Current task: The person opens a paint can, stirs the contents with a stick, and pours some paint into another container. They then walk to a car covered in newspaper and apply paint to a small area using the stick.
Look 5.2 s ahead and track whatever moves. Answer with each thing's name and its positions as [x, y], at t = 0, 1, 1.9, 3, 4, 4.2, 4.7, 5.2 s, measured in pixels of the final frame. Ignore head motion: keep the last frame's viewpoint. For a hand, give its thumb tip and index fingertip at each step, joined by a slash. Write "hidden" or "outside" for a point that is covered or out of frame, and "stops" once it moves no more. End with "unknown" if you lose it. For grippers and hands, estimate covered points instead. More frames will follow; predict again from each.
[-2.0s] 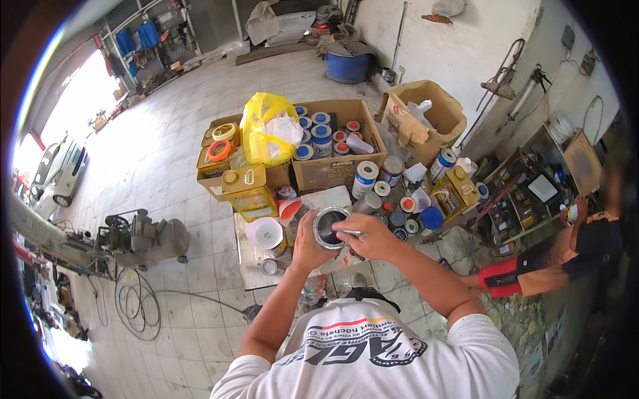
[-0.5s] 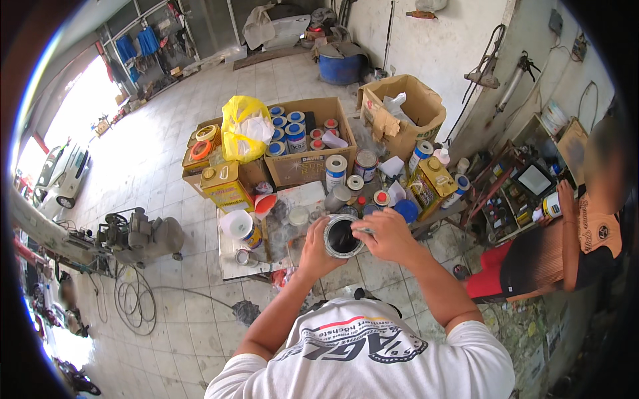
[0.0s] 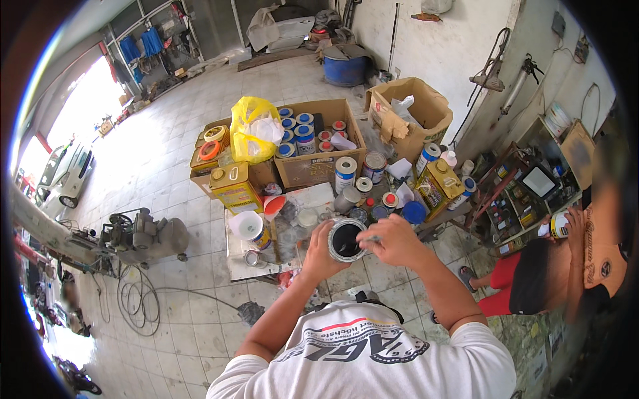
open metal paint can with white and blue label: [346, 240] [332, 239] [328, 220] [346, 227] [329, 235] [329, 232] [333, 232] [321, 215]
flat metal stirring stick: [365, 241] [352, 238] [380, 213] [383, 229] [344, 241] [339, 245] [351, 229] [360, 217]
left hand: [349, 260]/[332, 221] [333, 259]/[318, 222] [338, 239]/[306, 206] [350, 248]/[324, 210] [336, 255]/[312, 219] [335, 254]/[310, 217] [335, 253]/[316, 216] [328, 234]/[303, 203]
right hand: [362, 246]/[356, 237] [350, 239]/[338, 232] [411, 209]/[399, 206] [381, 231]/[378, 226] [340, 244]/[336, 236] [334, 250]/[329, 242] [350, 236]/[337, 227] [369, 211]/[362, 211]

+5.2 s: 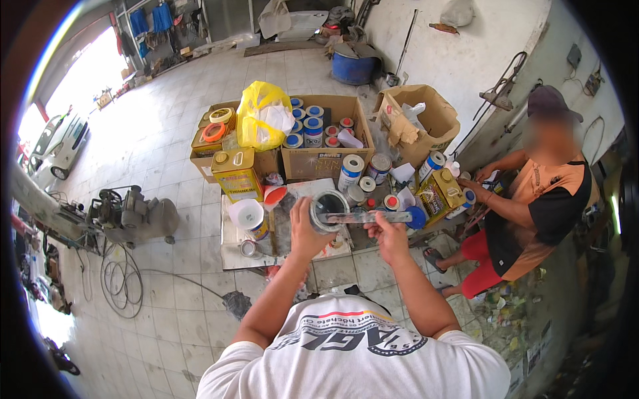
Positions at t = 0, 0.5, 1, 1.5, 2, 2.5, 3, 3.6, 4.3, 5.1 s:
open metal paint can with white and blue label: [329, 211] [334, 206] [328, 215] [330, 237] [334, 239] [334, 252] [304, 232] [296, 237] [297, 237] [302, 236]
flat metal stirring stick: [367, 217] [390, 197] [371, 212] [353, 240] [349, 247] [348, 240] [308, 218] [298, 221] [300, 223] [306, 219]
small dark round can lid: hidden hidden hidden [363, 214] [363, 214] [363, 214] [362, 214] hidden hidden [334, 244]
left hand: [334, 231]/[313, 197] [341, 225]/[312, 192] [337, 234]/[309, 202] [334, 257]/[317, 222] [334, 259]/[319, 223] [331, 268]/[316, 232] [313, 247]/[289, 224] [308, 250]/[282, 230] [303, 254]/[282, 236] [303, 258]/[281, 232]
right hand: [378, 212]/[370, 212] [418, 199]/[407, 193] [386, 217]/[382, 213] [342, 243]/[340, 236] [337, 250]/[335, 241] [336, 245]/[336, 238] [361, 223]/[366, 212] [352, 225]/[357, 211] [350, 224]/[362, 203] [343, 243]/[340, 248]

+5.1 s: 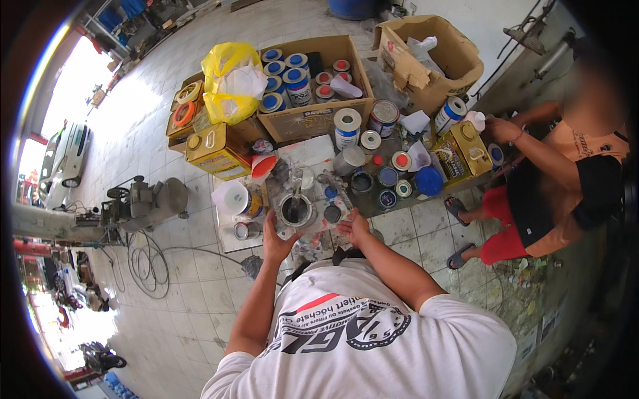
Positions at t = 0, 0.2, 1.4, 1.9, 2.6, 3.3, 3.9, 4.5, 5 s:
flat metal stirring stick: [298, 191] [292, 191] [303, 176] [306, 176] [306, 176] [308, 177] [308, 176] [309, 181] [312, 183]
small can of black tint: [361, 183] [359, 185] [328, 187] [321, 193] [318, 195] [323, 192] [322, 192] [323, 194] [330, 192]
left hand: [299, 234]/[272, 209] [305, 229]/[277, 194] [316, 221]/[288, 183] [319, 225]/[284, 188] [317, 225]/[285, 191] [319, 225]/[287, 191] [319, 225]/[289, 191] [320, 227]/[291, 193] [321, 227]/[292, 195]
right hand: [347, 208]/[345, 212] [353, 200]/[372, 184] [331, 207]/[325, 172] [331, 210]/[308, 180] [331, 208]/[307, 180] [333, 208]/[319, 172] [333, 206]/[321, 169] [332, 207]/[323, 169] [333, 207]/[334, 169]

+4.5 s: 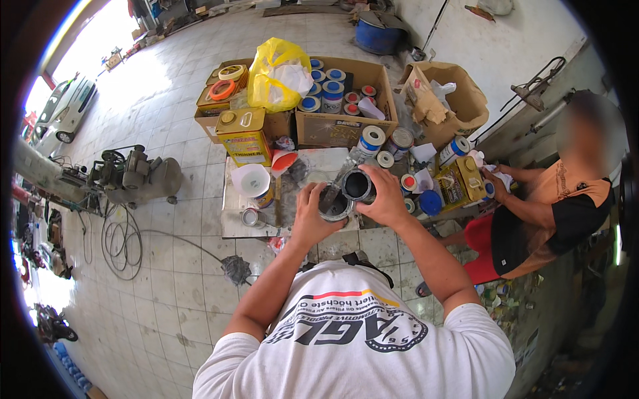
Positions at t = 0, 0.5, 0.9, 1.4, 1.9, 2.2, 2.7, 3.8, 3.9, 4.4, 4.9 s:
open metal paint can with white and blue label: [333, 203] [332, 204] [320, 197] [298, 212] [295, 211] [290, 215] [294, 221] [255, 258] [254, 263] [279, 254] [291, 237]
flat metal stirring stick: [341, 177] [342, 179] [321, 164] [299, 187] [299, 185] [293, 190] [296, 195] [241, 233] [240, 238] [283, 231] [301, 223]
small can of black tint: [358, 187] [363, 187] [381, 193] [370, 194] stops
small dark round can lid: [343, 220] [343, 220] [343, 220] [343, 220] [344, 219] [345, 218] [346, 217] [372, 191] stops
left hand: [341, 221]/[323, 183] [341, 221]/[322, 186] [330, 213]/[305, 179] [310, 225]/[287, 197] [306, 225]/[283, 197] [304, 229]/[279, 200] [308, 233]/[284, 206] [271, 265]/[238, 253] [271, 269]/[238, 257] [292, 267]/[259, 242] [303, 250]/[275, 218]
right hand: [359, 202]/[361, 166] [357, 205]/[366, 171] [367, 200]/[389, 185] [360, 201]/[383, 188] [333, 224]/[331, 212] [331, 224]/[328, 214] [346, 226]/[347, 206] [327, 224]/[327, 211] [316, 238]/[312, 224] [278, 241]/[283, 237] [295, 236]/[295, 230]

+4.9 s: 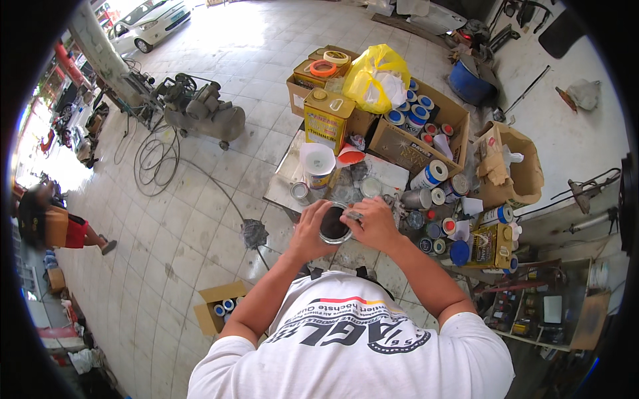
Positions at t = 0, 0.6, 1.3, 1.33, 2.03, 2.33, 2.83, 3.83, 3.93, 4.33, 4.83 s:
open metal paint can with white and blue label: [334, 223] [349, 222] [356, 202] [354, 202] [251, 181] [193, 187] [117, 185] [58, 210] [54, 208] [50, 197] [45, 190]
flat metal stirring stick: [350, 214] [363, 215] [372, 221] [373, 219] [307, 190] [229, 179] [118, 175] [55, 203] [53, 203] [48, 189] [44, 187]
left hand: [337, 240]/[329, 200] [346, 238]/[348, 197] [351, 222]/[357, 183] [349, 222]/[355, 182] [261, 200]/[237, 160] [207, 202]/[174, 174] [126, 193]/[110, 175] [63, 210]/[53, 210] [59, 210]/[50, 208] [53, 199]/[46, 195] [47, 189]/[43, 193]
right hand: [340, 224]/[342, 219] [354, 222]/[353, 216] [363, 221]/[361, 212] [364, 222]/[361, 212] [321, 186]/[317, 189] [247, 169]/[243, 171] [116, 178]/[117, 175] [55, 207]/[54, 208] [53, 205]/[52, 206] [48, 193]/[48, 193] [49, 189]/[49, 187]

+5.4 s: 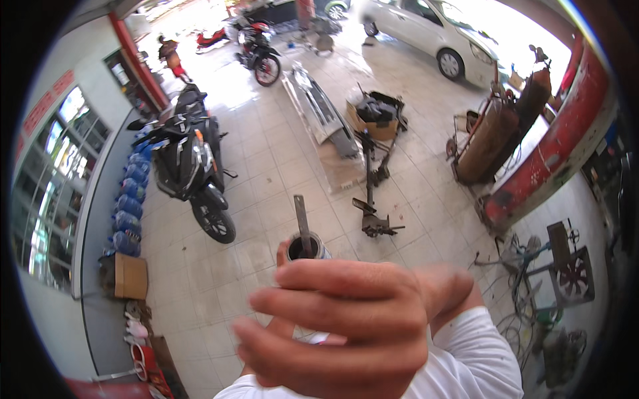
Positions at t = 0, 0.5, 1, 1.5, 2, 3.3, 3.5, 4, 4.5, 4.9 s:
open metal paint can with white and blue label: [307, 249] [262, 143] [247, 92] [242, 61] [227, 60] [206, 49] [205, 47] [199, 50] stops
flat metal stirring stick: [302, 221] [257, 128] [246, 84] [247, 54] [230, 55] [208, 44] [207, 42] [204, 46] stops
left hand: [302, 253]/[296, 244] [265, 135]/[247, 136] [253, 93]/[241, 90] [246, 64]/[238, 58] [230, 61]/[223, 59] [208, 50]/[204, 47] [207, 48]/[204, 45] [201, 50]/[197, 50] [199, 52]/[196, 52] [199, 48]/[199, 46]
right hand: [276, 336]/[265, 330] [239, 55]/[235, 49] [260, 94]/[265, 93] [246, 62]/[249, 61] [226, 58]/[226, 60] [207, 45]/[207, 45] [206, 43]/[206, 43] [206, 43]/[206, 45] [203, 46]/[203, 46] [198, 46]/[198, 46]

